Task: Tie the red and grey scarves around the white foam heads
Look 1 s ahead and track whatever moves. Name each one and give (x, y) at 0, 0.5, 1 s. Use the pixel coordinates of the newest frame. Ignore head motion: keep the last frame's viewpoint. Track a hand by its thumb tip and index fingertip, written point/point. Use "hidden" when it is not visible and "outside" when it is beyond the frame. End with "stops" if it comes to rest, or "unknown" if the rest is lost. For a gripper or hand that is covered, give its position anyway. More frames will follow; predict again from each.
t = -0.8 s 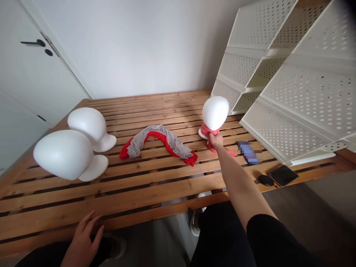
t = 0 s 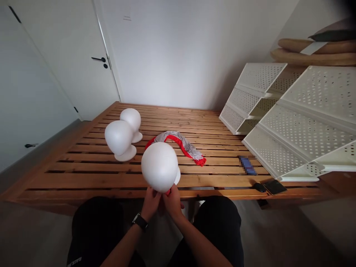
white foam head: (160, 168) (170, 165) (169, 164)
coral pink scarf: (166, 193) (159, 193) (161, 199)
right hand: (164, 191)/(165, 187) (160, 202)/(161, 192) (171, 186)/(167, 191)

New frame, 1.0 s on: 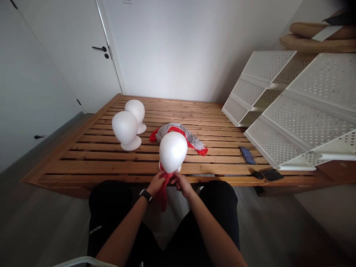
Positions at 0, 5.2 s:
white foam head: (173, 152) (116, 153)
coral pink scarf: (166, 182) (180, 138)
left hand: (168, 177)/(170, 173) (121, 174)/(119, 165)
right hand: (175, 172)/(171, 176) (172, 196)/(165, 181)

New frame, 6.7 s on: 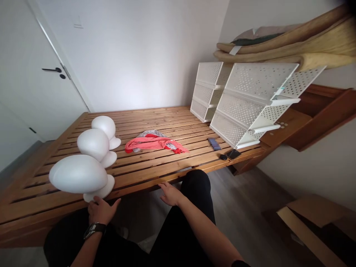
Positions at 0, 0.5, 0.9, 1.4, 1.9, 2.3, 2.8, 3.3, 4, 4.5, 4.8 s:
right hand: (161, 198)/(158, 185) (160, 198)/(158, 185) (161, 200)/(158, 188) (161, 201)/(158, 190) (161, 200)/(158, 189) (164, 192)/(164, 176) (162, 194)/(164, 176) stops

